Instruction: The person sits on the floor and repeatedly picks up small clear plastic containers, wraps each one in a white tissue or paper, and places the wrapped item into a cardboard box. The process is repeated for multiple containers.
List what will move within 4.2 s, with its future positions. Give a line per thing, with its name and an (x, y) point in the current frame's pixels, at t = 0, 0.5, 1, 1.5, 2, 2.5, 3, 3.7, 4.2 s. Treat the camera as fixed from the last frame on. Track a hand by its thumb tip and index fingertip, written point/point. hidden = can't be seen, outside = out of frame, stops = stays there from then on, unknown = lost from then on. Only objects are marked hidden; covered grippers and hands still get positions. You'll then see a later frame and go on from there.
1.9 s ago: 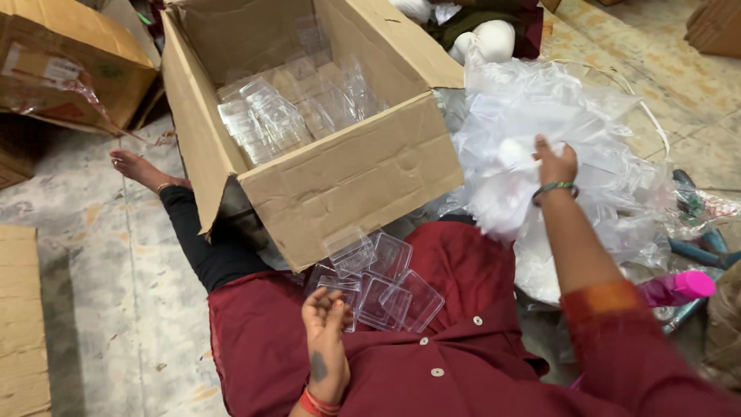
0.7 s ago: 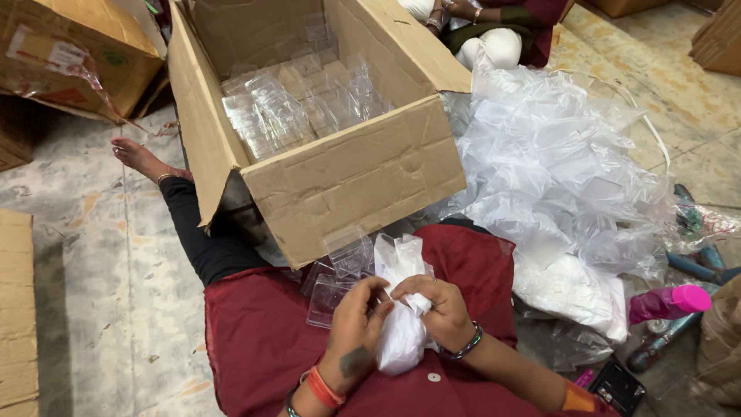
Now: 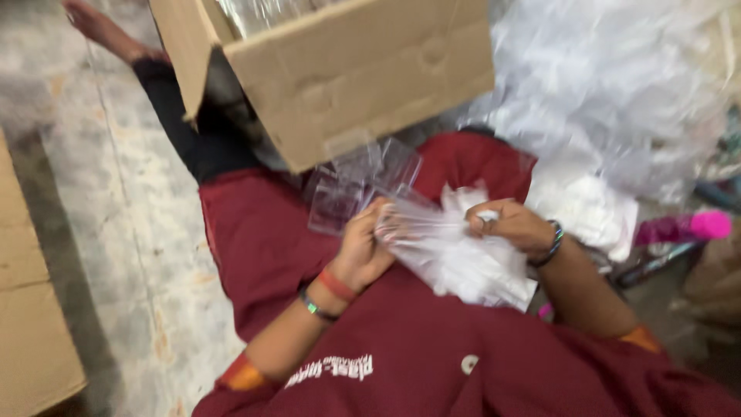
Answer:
bunch of white plastic bags: (475, 261) (451, 253) (439, 263) (503, 246) (499, 241) (474, 250) (477, 200) (412, 206) (407, 225)
left hand: (386, 201)/(378, 216) (389, 194)/(393, 186) (388, 196)/(386, 179) (399, 203)/(412, 190) (408, 225)/(427, 222) (406, 215)/(415, 210) (391, 225)/(388, 211) (400, 188)/(392, 176) (388, 190)/(384, 184)
right hand: (475, 229)/(478, 235) (442, 227)/(442, 217) (445, 223)/(438, 202) (453, 236)/(458, 230) (477, 242)/(471, 209) (445, 256)/(434, 210) (457, 171)/(450, 149) (416, 174)/(407, 157) (418, 195)/(404, 182)

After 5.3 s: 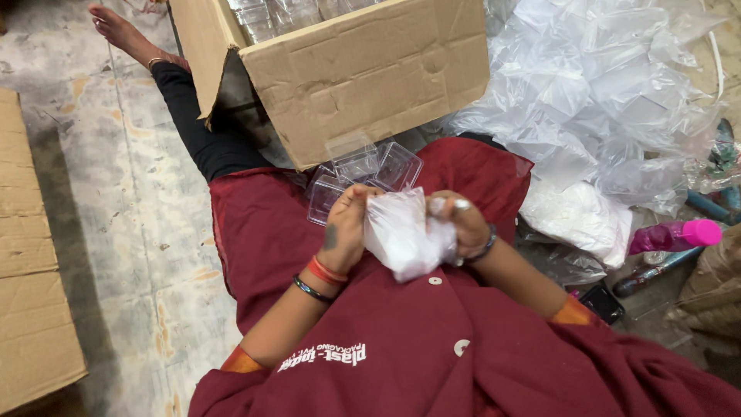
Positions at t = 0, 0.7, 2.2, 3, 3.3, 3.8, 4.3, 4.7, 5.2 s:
bunch of white plastic bags: (411, 237) (488, 171) (450, 224) (433, 212) (446, 166) (442, 139) (454, 197) (442, 250) (641, 114)
left hand: (357, 189)/(374, 201) (390, 213)/(393, 220) (393, 195)/(398, 209) (356, 206)/(353, 200) (329, 169)/(336, 161) (354, 148)/(355, 139) (378, 192)/(384, 186) (364, 215)/(351, 189) unknown
right hand: (452, 199)/(419, 210) (490, 176)/(492, 162) (427, 234)/(414, 222) (406, 213)/(397, 202) (392, 177)/(387, 151) (403, 162)/(397, 137) (421, 200)/(408, 185) (436, 223)/(412, 208) (585, 62)/(625, 13)

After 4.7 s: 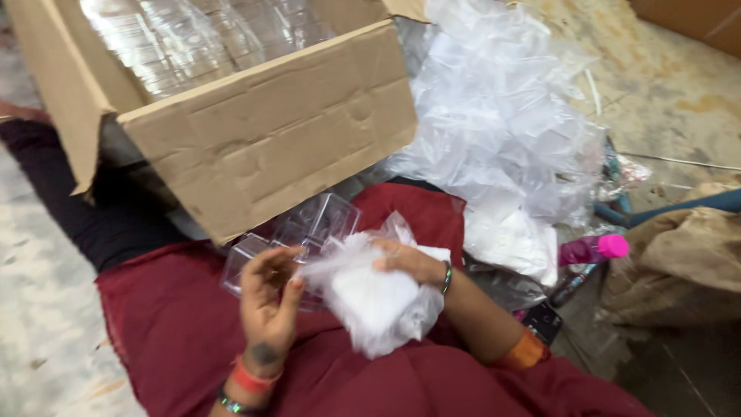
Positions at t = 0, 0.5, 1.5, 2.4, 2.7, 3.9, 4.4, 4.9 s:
bunch of white plastic bags: (388, 295) (546, 153) (522, 141) (373, 273) (371, 269) (395, 264) (400, 285) (379, 281)
thin translucent plastic bag: hidden hidden hidden hidden (320, 277) (353, 291) (254, 329) (300, 358)
right hand: (378, 270)/(351, 253) (493, 107)/(520, 63) (420, 263)/(418, 160) (339, 277)/(330, 250) (360, 247)/(359, 243) (378, 238)/(373, 238) (329, 297)/(326, 265) (335, 292)/(328, 280)

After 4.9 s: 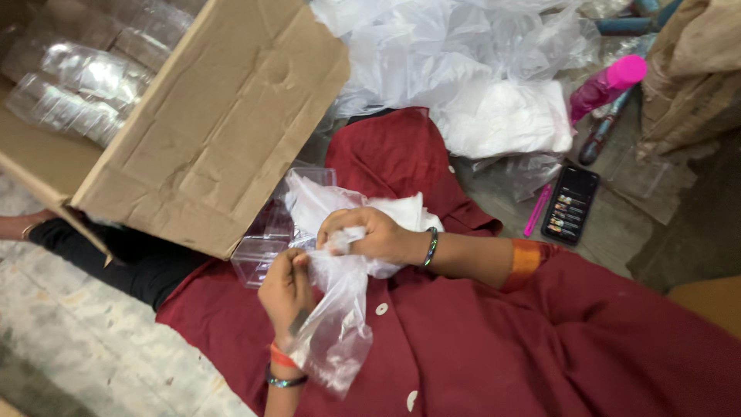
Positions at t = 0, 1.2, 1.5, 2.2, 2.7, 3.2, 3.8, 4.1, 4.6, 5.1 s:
bunch of white plastic bags: (376, 226) (405, 153) (409, 160) (462, 174) (426, 206) (499, 103) (392, 244) (387, 233) (386, 229) (382, 226)
black smartphone: (570, 205) (570, 205) (570, 205) (570, 205) (570, 205) (570, 205) (570, 205) (570, 205) (570, 203) (574, 168)
small clear plastic container: hidden (311, 199) (316, 199) (380, 207) (390, 210) hidden hidden hidden hidden hidden
thin translucent plastic bag: (333, 319) (311, 195) (315, 196) (382, 206) (387, 210) outside hidden hidden hidden hidden
left hand: (298, 252)/(301, 255) (295, 176)/(287, 164) (300, 181)/(305, 171) (364, 196)/(362, 187) (336, 192)/(333, 186) (348, 204)/(292, 171) (398, 260)/(391, 211) (387, 250)/(381, 218) (386, 248)/(377, 215) (384, 244)/(376, 213)
right hand: (339, 253)/(330, 245) (343, 176)/(339, 171) (349, 175)/(339, 168) (414, 192)/(413, 184) (399, 188)/(393, 181) outside (403, 189)/(392, 196) (479, 185)/(480, 175) (547, 188)/(600, 193) (545, 175)/(603, 145)

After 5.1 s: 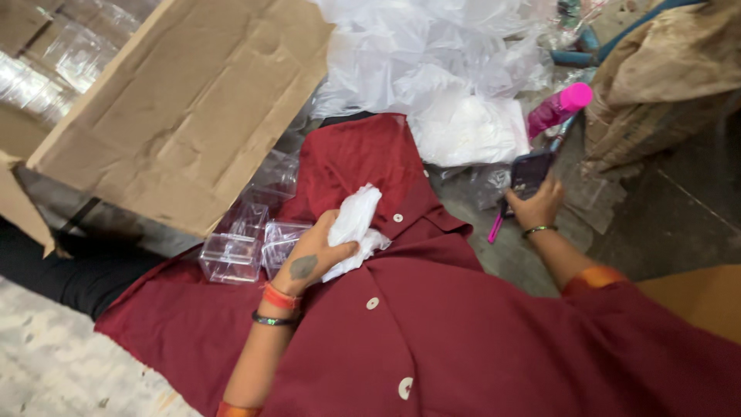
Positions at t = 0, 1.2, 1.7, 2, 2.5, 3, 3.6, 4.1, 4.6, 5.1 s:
bunch of white plastic bags: (353, 229) (351, 229) (345, 226) (336, 209) (317, 214) (319, 218) (316, 238) (318, 237) (327, 232) (326, 235)
black smartphone: (528, 182) (490, 191) (467, 181) (459, 187) stops
left hand: (355, 248)/(346, 217) (353, 247)/(342, 216) (348, 241)/(331, 208) (351, 229)/(309, 189) (302, 220)/(295, 217) (293, 224)/(288, 225) (279, 227)/(278, 227) (283, 231)/(273, 230) (299, 227)/(288, 225) (286, 225)/(283, 222)
right hand: (503, 188)/(552, 163) (464, 197)/(511, 175) (443, 182)/(497, 169) (375, 216)/(376, 154) (318, 180)/(309, 185) (320, 219)/(307, 191) (312, 208)/(309, 192) (316, 196)/(316, 190) (313, 198)/(309, 196) (314, 202)/(309, 198)

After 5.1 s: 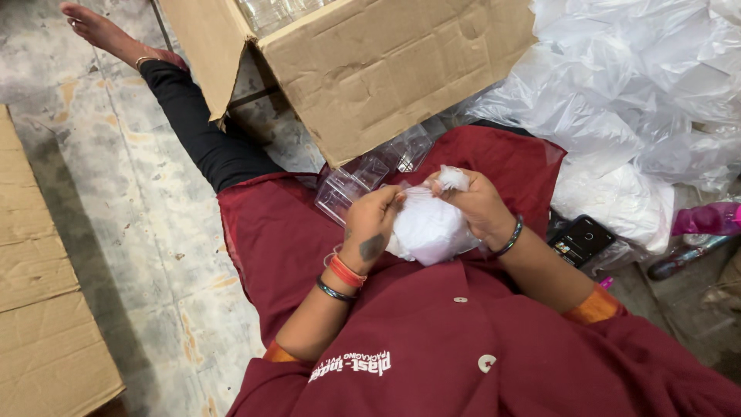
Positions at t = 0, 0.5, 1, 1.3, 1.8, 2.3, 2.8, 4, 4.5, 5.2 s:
bunch of white plastic bags: (431, 222) (429, 226) (437, 242) (417, 236) (419, 228) (420, 221) (421, 241) (413, 193) (411, 201) (413, 219)
open cardboard box of clear containers: (347, 46) (347, 46) (347, 46) (347, 46) (347, 46) (347, 46) (347, 46) (347, 46) (384, 4) outside
thin translucent plastic bag: hidden hidden (403, 221) (380, 230) (356, 189) (359, 258) (374, 220) hidden hidden hidden
left hand: (405, 195)/(402, 192) (404, 199)/(402, 199) (370, 195)/(378, 207) (342, 223)/(348, 220) (321, 196)/(317, 187) (343, 201)/(352, 194) (320, 197)/(339, 191) (384, 163)/(380, 171) (327, 144)/(318, 153) (323, 140)/(309, 146)
right hand: (435, 188)/(431, 183) (438, 187)/(429, 185) (448, 210)/(436, 215) (414, 206)/(412, 207) (375, 210)/(376, 207) (387, 210)/(376, 197) (418, 221)/(403, 200) (406, 152)/(397, 147) (401, 161)/(397, 164) (391, 188)/(386, 194)

